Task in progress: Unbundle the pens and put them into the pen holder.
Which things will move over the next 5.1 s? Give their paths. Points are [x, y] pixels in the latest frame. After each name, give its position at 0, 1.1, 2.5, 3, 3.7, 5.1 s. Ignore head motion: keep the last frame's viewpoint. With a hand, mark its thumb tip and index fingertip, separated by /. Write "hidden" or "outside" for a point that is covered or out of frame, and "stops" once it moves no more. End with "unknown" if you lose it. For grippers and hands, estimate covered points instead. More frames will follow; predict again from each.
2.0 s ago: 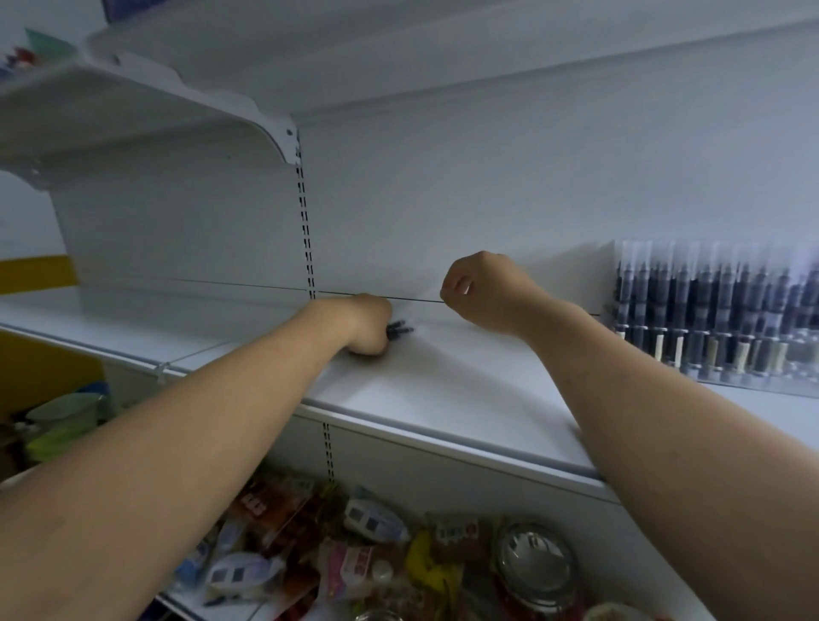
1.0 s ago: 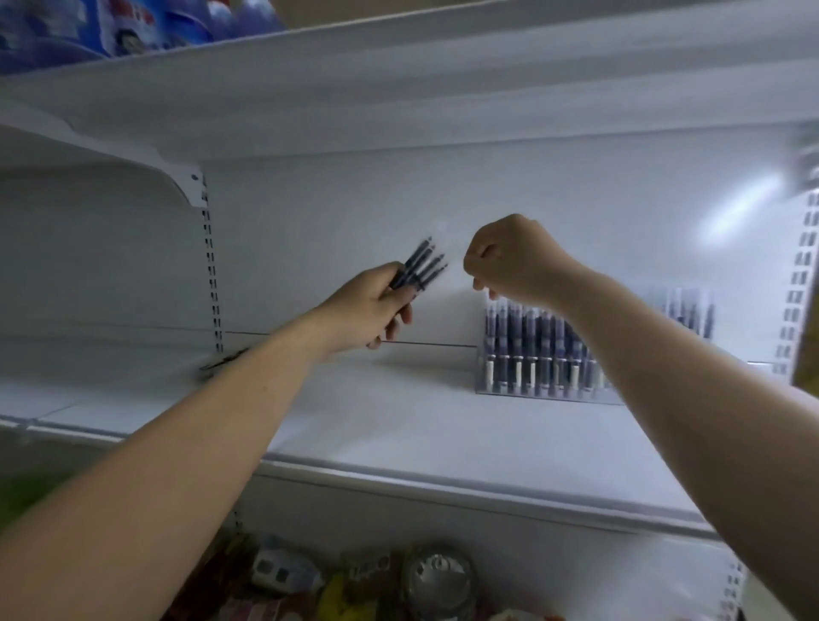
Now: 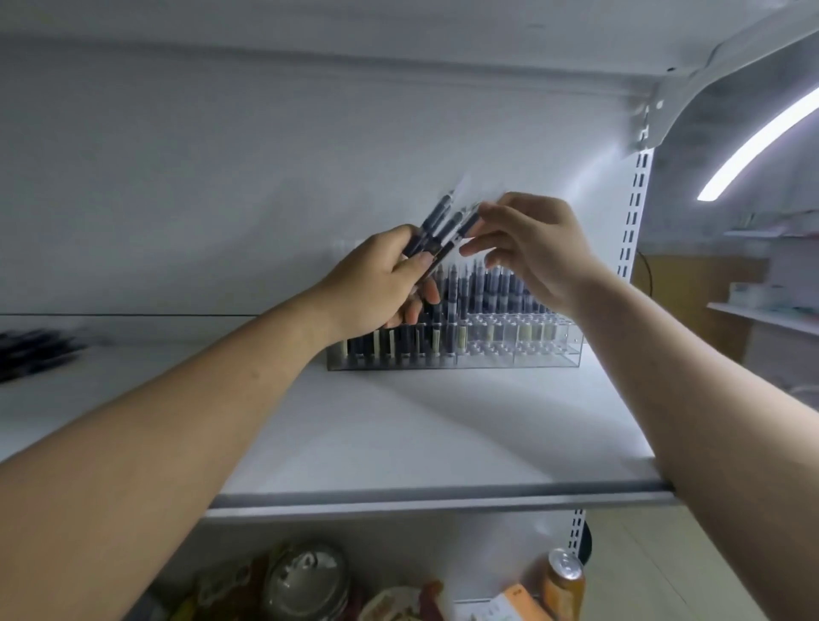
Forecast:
black pen with clear cap: [450, 243] [468, 302] hidden hidden hidden hidden
black pen with clear cap: hidden [443, 248] [464, 224] [501, 244] [477, 293] hidden
left hand: [428, 254]/[441, 254] [417, 265]/[424, 277] [418, 261]/[429, 272] [415, 262]/[426, 274] [416, 264]/[427, 277] [427, 266]/[433, 290]
right hand: [483, 212]/[476, 226] [470, 257]/[473, 241] [493, 212]/[489, 219] [517, 214]/[514, 216] [484, 274]/[479, 278] [510, 221]/[502, 218]

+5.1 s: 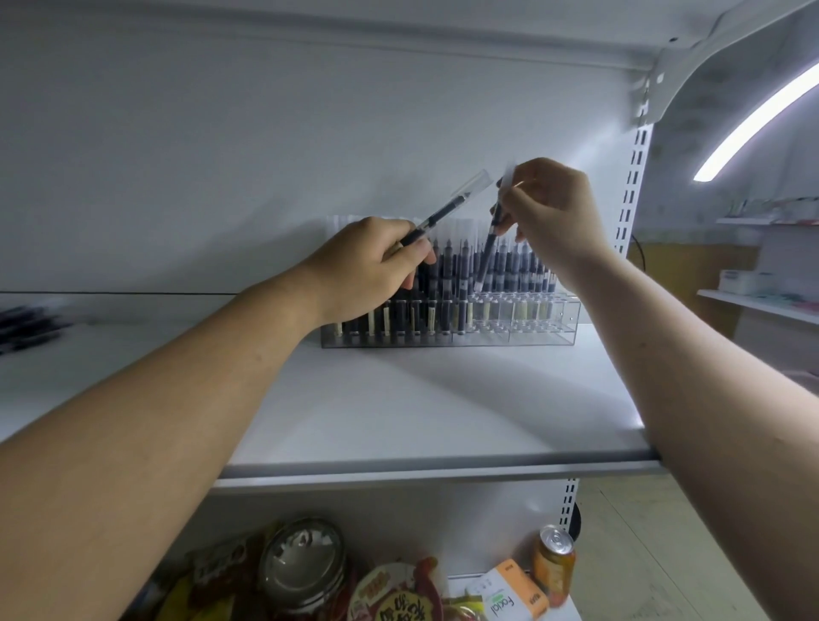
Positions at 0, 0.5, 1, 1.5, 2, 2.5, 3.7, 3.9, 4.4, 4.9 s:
black pen with clear cap: [494, 230] [474, 271] hidden hidden hidden hidden hidden hidden hidden hidden
black pen with clear cap: [435, 218] [436, 223] [435, 216] [438, 219] [505, 214] [482, 259] hidden hidden hidden hidden
bunch of black pens: hidden hidden hidden hidden hidden hidden hidden hidden outside [7, 333]
left hand: [423, 240]/[429, 265] [420, 242]/[428, 266] [422, 238]/[428, 265] [425, 243]/[427, 269] [435, 245]/[436, 233] [436, 247]/[433, 209] [310, 210]/[300, 175] [168, 250]/[157, 216] [1, 352]/outside outside
right hand: [507, 195]/[499, 193] [480, 240]/[477, 243] [482, 212]/[477, 197] [470, 208]/[463, 213] [516, 182]/[506, 182] [487, 225]/[485, 234] [350, 204]/[361, 182] [204, 235]/[220, 208] outside/[8, 253] [66, 289]/[86, 283]

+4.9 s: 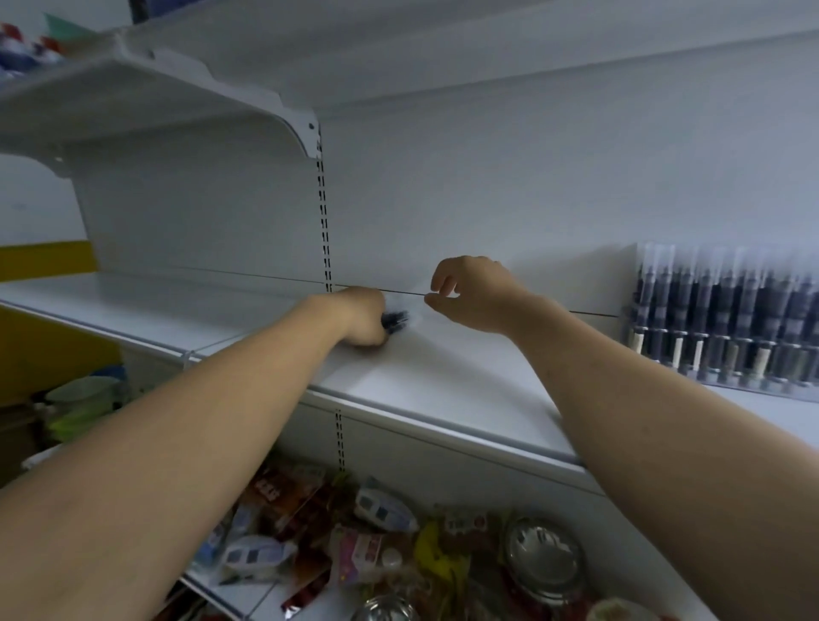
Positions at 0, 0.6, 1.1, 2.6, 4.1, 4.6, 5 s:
bunch of black pens: [390, 321] [399, 306] [514, 231] [809, 245] [816, 247] [810, 236] [815, 238]
black pen with clear cap: hidden [412, 318] [556, 259] outside hidden hidden hidden
left hand: [376, 333]/[364, 330] [371, 323]/[368, 334] [509, 268]/[515, 283] [786, 276]/[799, 295] [783, 281]/[800, 298] [795, 272]/[793, 296] [777, 296]/[799, 295]
right hand: [428, 296]/[435, 292] [443, 285]/[445, 296] [604, 251]/[617, 286] outside outside outside outside

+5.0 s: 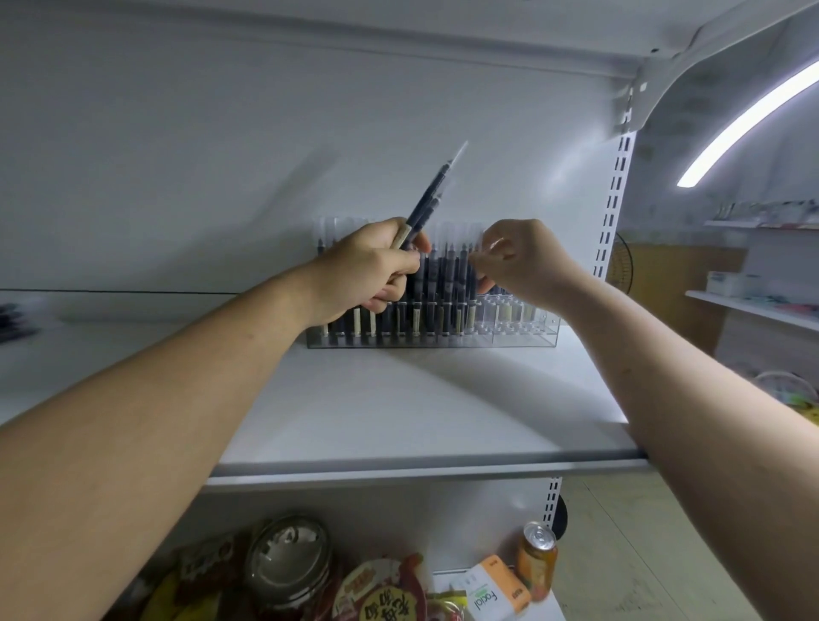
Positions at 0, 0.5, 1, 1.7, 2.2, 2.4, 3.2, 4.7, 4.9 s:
black pen with clear cap: hidden hidden [473, 221] [493, 243] [476, 284] [476, 287] hidden hidden hidden
black pen with clear cap: hidden hidden [441, 221] [455, 219] [451, 216] [451, 215] [520, 222] hidden hidden
left hand: [408, 260]/[420, 258] [421, 242]/[424, 264] [425, 250]/[435, 270] [422, 239]/[429, 258] [425, 238]/[427, 243] [427, 237]/[427, 245] [450, 248]/[457, 223] [286, 208]/[274, 161] [128, 216]/[115, 165]
right hand: [474, 255]/[478, 257] [484, 203]/[479, 203] [518, 183]/[507, 190] [516, 184]/[519, 189] [478, 238]/[484, 240] [487, 229]/[493, 225] [539, 190]/[537, 190] [341, 188]/[349, 167] [183, 206]/[197, 184]

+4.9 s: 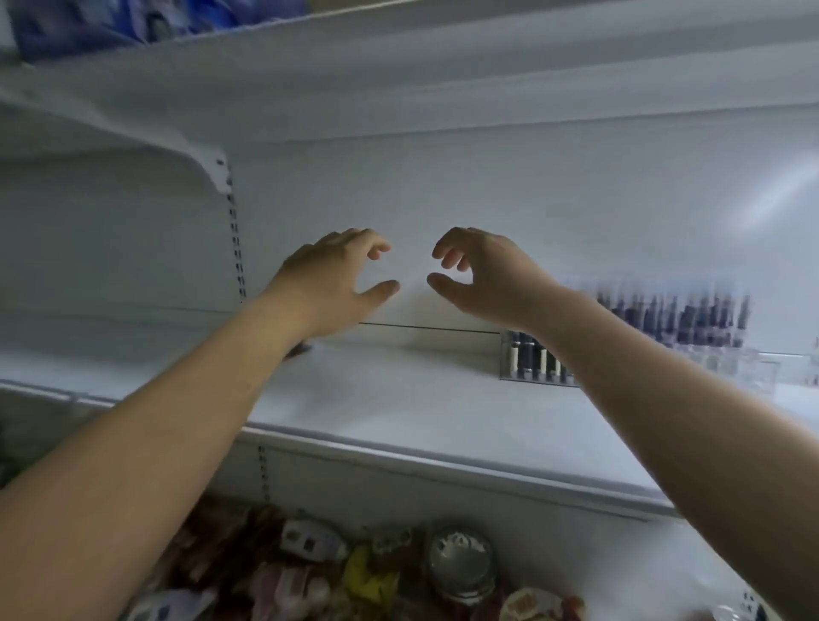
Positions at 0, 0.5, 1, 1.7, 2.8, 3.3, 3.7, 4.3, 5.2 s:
bunch of black pens: [264, 346] [264, 346] [264, 346] [266, 341] [541, 253] [667, 269] [646, 284] [641, 297] [638, 292]
black pen with clear cap: hidden hidden hidden hidden hidden hidden [657, 298] [720, 283] [672, 331]
left hand: [397, 283]/[386, 248] [275, 331]/[258, 311] [282, 347]/[248, 339] [281, 342]/[240, 351] [542, 284]/[532, 287] [673, 290]/[662, 294] [657, 301]/[663, 298] [648, 320]/[638, 321] [646, 308]/[634, 318]
right hand: [429, 275]/[433, 258] [301, 300]/[306, 295] [324, 314]/[327, 320] [326, 318]/[326, 329] [605, 265]/[602, 277] [711, 267]/[700, 278] [690, 280]/[675, 289] [734, 270]/[729, 257] [673, 322]/[675, 310]

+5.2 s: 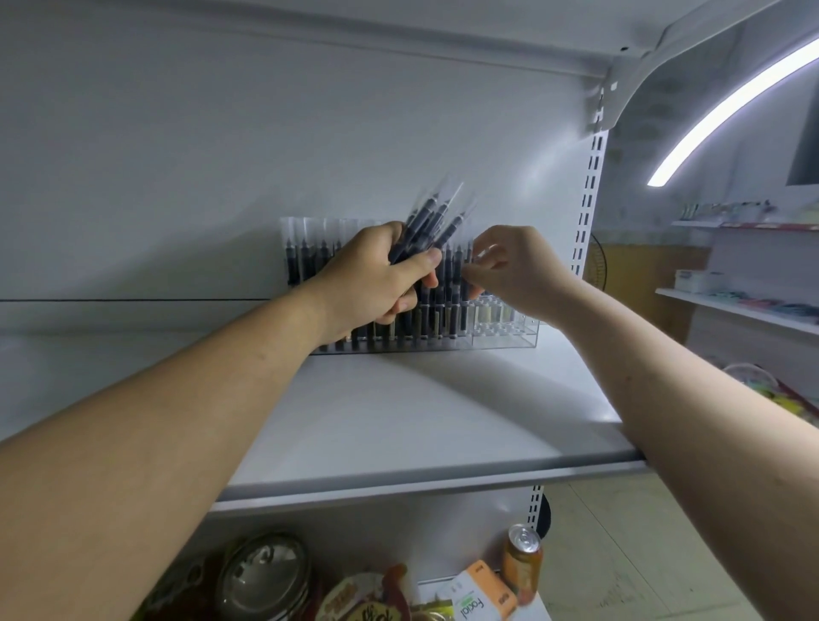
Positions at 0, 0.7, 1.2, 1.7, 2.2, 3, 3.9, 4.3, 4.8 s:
black pen with clear cap: [443, 238] [446, 242] [495, 223] [477, 260] [469, 290] hidden hidden hidden hidden
black pen with clear cap: hidden hidden hidden hidden hidden [454, 241] [477, 273] hidden hidden
left hand: [434, 252]/[426, 264] [440, 255]/[437, 255] [436, 249]/[428, 260] [425, 228]/[423, 252] [438, 249]/[425, 265] [433, 251]/[433, 264] [429, 251]/[436, 262] [429, 254]/[437, 263] [435, 251]/[446, 268]
right hand: [466, 270]/[468, 257] [468, 227]/[461, 237] [510, 193]/[505, 205] [483, 227]/[480, 234] [468, 250]/[474, 250] [479, 216]/[476, 230] [482, 241]/[476, 235] [490, 238]/[489, 239] [462, 233]/[462, 249]

